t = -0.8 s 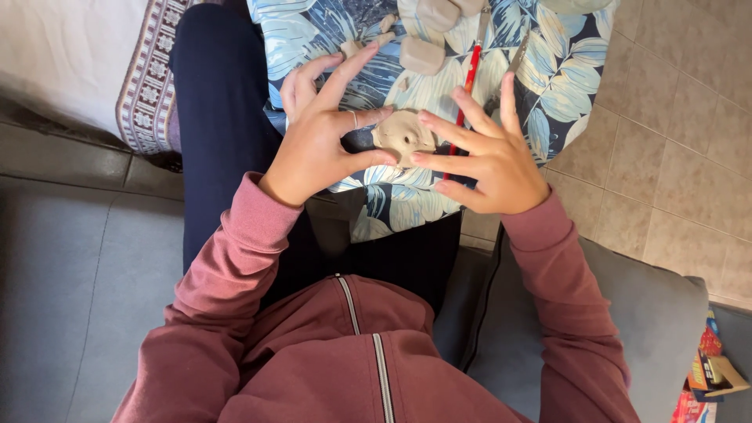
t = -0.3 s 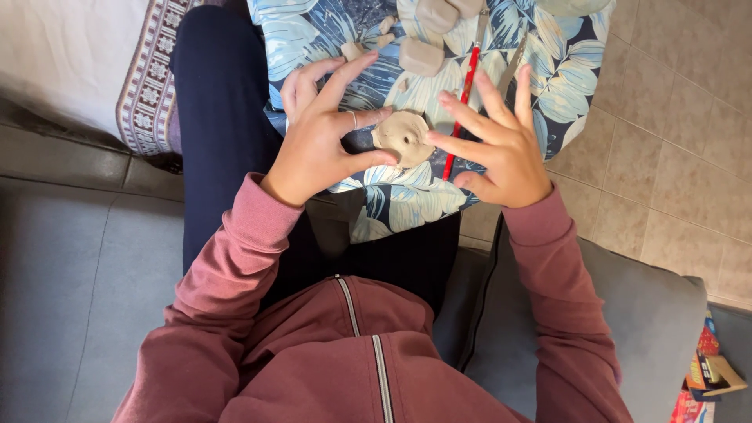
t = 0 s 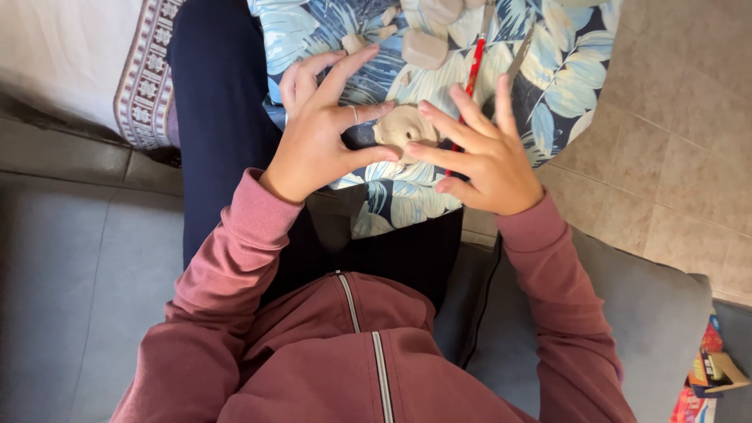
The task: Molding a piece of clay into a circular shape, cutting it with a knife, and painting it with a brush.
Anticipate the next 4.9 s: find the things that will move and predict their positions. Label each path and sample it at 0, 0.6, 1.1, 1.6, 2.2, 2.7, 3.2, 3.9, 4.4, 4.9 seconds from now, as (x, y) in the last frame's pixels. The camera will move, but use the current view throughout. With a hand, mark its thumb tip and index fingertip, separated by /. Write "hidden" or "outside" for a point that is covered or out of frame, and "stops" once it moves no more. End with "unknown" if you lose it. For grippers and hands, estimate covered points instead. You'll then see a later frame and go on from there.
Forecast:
left hand: (403, 164)/(394, 107) (403, 165)/(396, 108) (404, 165)/(396, 108) (405, 165)/(397, 107) (405, 165)/(396, 111) (416, 164)/(405, 101) (412, 159)/(397, 102) (411, 165)/(398, 107) (416, 175)/(372, 67) (386, 170)/(388, 113)
right hand: (426, 187)/(405, 145) (432, 179)/(410, 117) (420, 205)/(413, 128) (405, 168)/(399, 104) (430, 186)/(424, 146) (433, 158)/(438, 93) (447, 171)/(436, 112) (443, 165)/(424, 105) (416, 163)/(389, 112) (402, 179)/(376, 141)

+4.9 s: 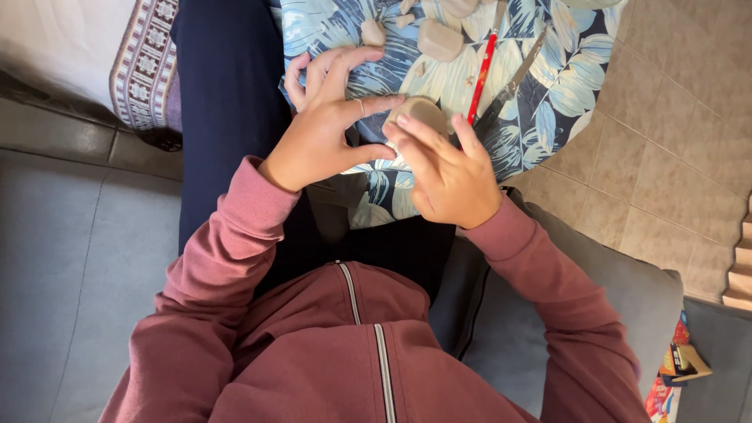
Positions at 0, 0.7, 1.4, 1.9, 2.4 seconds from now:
left hand: (399, 162)/(403, 105) (401, 157)/(405, 104) (437, 154)/(414, 81) (414, 180)/(390, 113) (392, 184)/(386, 125)
right hand: (414, 171)/(391, 132) (475, 166)/(464, 150) (449, 176)/(459, 138) (417, 218)/(442, 159) (376, 208)/(406, 155)

